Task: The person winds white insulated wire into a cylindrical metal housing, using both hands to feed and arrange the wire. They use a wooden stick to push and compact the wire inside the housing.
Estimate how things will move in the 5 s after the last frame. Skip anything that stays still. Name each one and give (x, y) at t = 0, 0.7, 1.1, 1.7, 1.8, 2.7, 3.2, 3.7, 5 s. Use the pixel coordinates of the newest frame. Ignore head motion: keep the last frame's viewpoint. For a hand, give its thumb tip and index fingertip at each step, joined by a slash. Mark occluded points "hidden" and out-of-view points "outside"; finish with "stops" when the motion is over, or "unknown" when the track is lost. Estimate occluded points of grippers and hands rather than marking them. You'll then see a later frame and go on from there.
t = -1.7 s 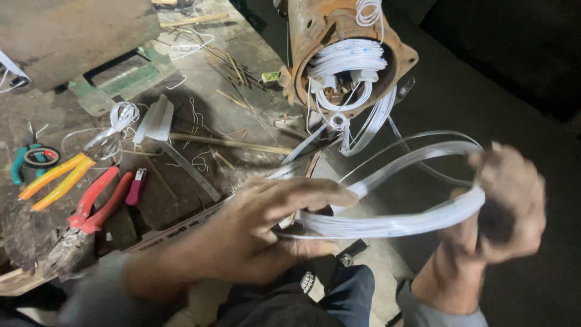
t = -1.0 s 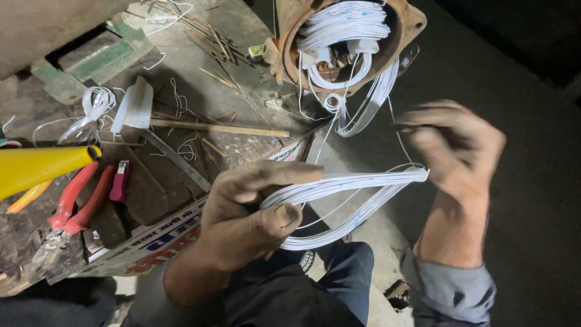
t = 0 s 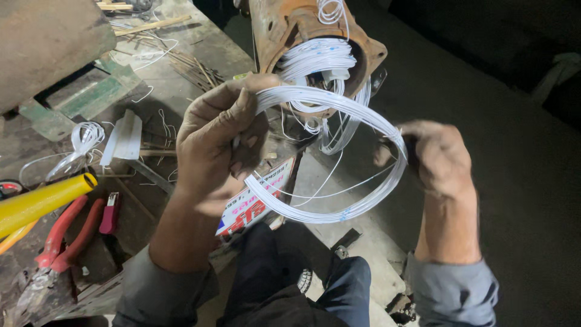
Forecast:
large white wire coil: (322, 154) (325, 201) (335, 199) (329, 193) (326, 176) (314, 177) (308, 195) (306, 215) (328, 227)
left hand: (242, 96)/(270, 93) (315, 169)/(319, 160) (331, 192)/(334, 183) (304, 171)/(309, 146) (260, 156)/(265, 123) (308, 236)/(302, 97) (321, 228)/(284, 127) (314, 260)/(287, 143) (300, 258)/(339, 205)
right hand: (408, 146)/(386, 137) (345, 190)/(345, 167) (360, 190)/(359, 179) (379, 176)/(377, 155) (393, 167)/(389, 150) (384, 162)/(374, 145) (350, 298)/(402, 180) (347, 323)/(401, 199) (350, 273)/(392, 240)

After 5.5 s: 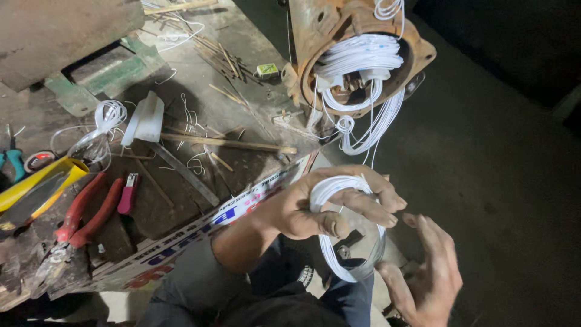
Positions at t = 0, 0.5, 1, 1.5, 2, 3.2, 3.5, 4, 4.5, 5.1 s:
large white wire coil: (349, 227) (355, 220) (349, 226) (353, 241) (348, 206) (351, 179) (356, 183) (343, 199) (322, 199) (342, 225)
left hand: (342, 233)/(382, 211) (334, 183)/(385, 176) (333, 188)/(369, 209) (336, 187)/(368, 216) (311, 143)/(351, 172) (347, 150)/(383, 141) (355, 171)/(387, 146) (300, 200)/(368, 170) (251, 123)/(330, 142) (311, 121)/(359, 160)
right hand: (370, 262)/(411, 220) (378, 207)/(387, 199) (373, 198)/(387, 196) (380, 216)/(379, 211) (416, 182)/(407, 180) (410, 214)/(415, 201) (335, 234)/(342, 209) (338, 248)/(352, 241) (392, 221)/(376, 203) (390, 174)/(407, 163)

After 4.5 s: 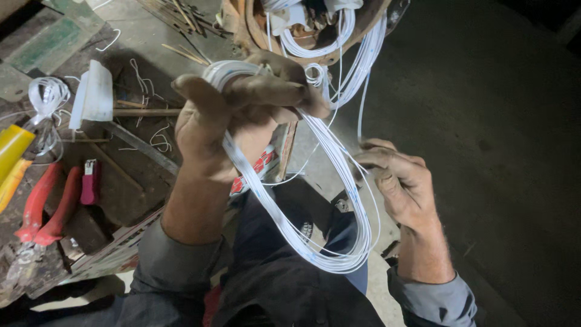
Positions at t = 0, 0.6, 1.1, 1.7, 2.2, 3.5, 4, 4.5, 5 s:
large white wire coil: (292, 168) (320, 191) (356, 160) (365, 145) (351, 173) (345, 175) (341, 177) (343, 170) (354, 142)
left hand: (194, 87)/(295, 100) (273, 76)/(334, 116) (308, 79)/(338, 82) (274, 67)/(331, 77) (334, 98)/(352, 69) (312, 94)/(311, 73) (290, 77)/(313, 70) (321, 94)/(297, 58) (287, 96)/(280, 71)
right hand: (377, 178)/(360, 160) (373, 127)/(391, 112) (365, 77)/(391, 79) (374, 57)/(394, 64) (365, 121)/(384, 115) (363, 120)/(378, 109) (362, 115)/(376, 108) (368, 104)/(381, 97) (373, 50)/(380, 48)

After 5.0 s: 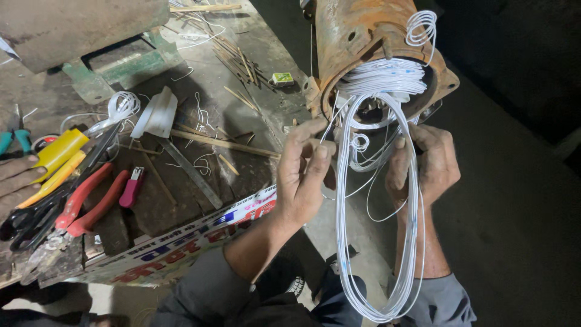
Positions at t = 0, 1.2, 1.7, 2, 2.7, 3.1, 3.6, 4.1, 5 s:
large white wire coil: (378, 205) (379, 209) (365, 203) (365, 201) (359, 198) (363, 194) (360, 196) (346, 178) (355, 174)
left hand: (327, 152)/(326, 131) (337, 147)/(344, 128) (340, 138)/(341, 118) (337, 130)/(329, 115) (330, 126)/(333, 107) (341, 123)/(333, 112) (326, 126)/(332, 111) (317, 122)/(321, 98) (320, 106)/(320, 100)
right hand: (406, 131)/(413, 132) (404, 129)/(406, 137) (394, 121)/(405, 119) (394, 120)/(406, 119) (393, 125)/(405, 117) (395, 119)/(400, 108) (399, 129)/(403, 119) (387, 119)/(389, 111) (392, 119)/(394, 106)

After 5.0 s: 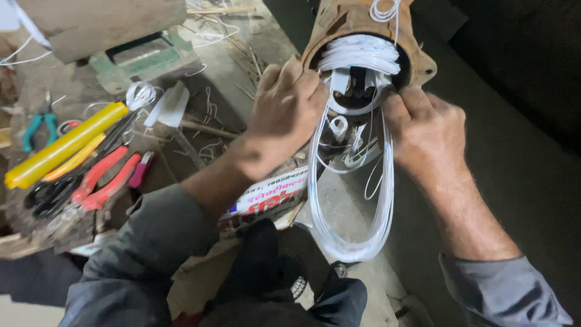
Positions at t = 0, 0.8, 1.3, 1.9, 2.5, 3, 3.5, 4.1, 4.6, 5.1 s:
large white wire coil: (352, 169) (340, 159) (350, 165) (353, 149) (364, 136) (362, 138) (376, 125) (367, 133) (370, 142) (366, 133)
left hand: (320, 101)/(321, 96) (317, 96)/(320, 80) (325, 121)/(323, 109) (321, 132)/(335, 111) (327, 117)/(344, 106) (323, 162)/(339, 153) (339, 128)/(354, 121) (327, 154)/(329, 135) (331, 160)/(332, 135) (331, 158)/(339, 138)
right hand: (391, 116)/(392, 104) (386, 109)/(389, 109) (381, 119)/(391, 115) (376, 133)/(379, 122) (394, 108)/(400, 104) (360, 195)/(369, 165) (375, 158)/(401, 140) (350, 180)/(368, 156) (365, 169)/(378, 153) (362, 155)/(374, 140)

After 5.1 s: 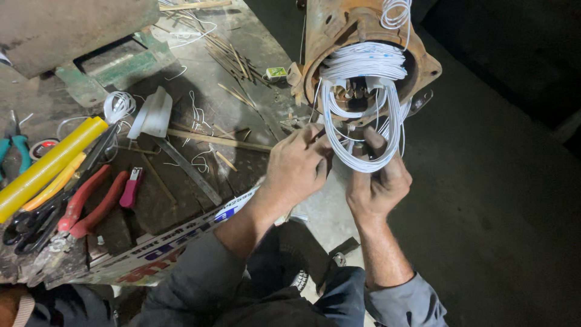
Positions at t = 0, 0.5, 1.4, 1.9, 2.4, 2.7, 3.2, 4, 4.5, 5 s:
large white wire coil: (361, 127) (362, 130) (363, 131) (366, 130) (368, 126) (370, 110) (363, 117) (374, 120) (390, 125) (400, 122)
rusty cylindrical metal housing: (360, 51) (360, 51) (360, 51) (360, 51) (360, 51) (360, 51) (360, 51) (356, 43) (362, 50) (376, 44)
left hand: (329, 155)/(335, 135) (328, 165)/(323, 141) (342, 169)/(351, 138) (340, 160)/(347, 150) (342, 150)/(347, 147) (341, 148)/(339, 141) (289, 96)/(277, 68) (342, 78)/(338, 29) (357, 93)/(355, 49) (362, 105)/(362, 59)
right hand: (360, 150)/(371, 134) (399, 145)/(412, 128) (389, 137)/(385, 126) (347, 172)/(360, 155) (359, 132)/(363, 125) (360, 127)/(364, 121) (470, 172)/(472, 156) (423, 154)/(488, 108) (457, 150)/(527, 102) (438, 187)/(450, 173)

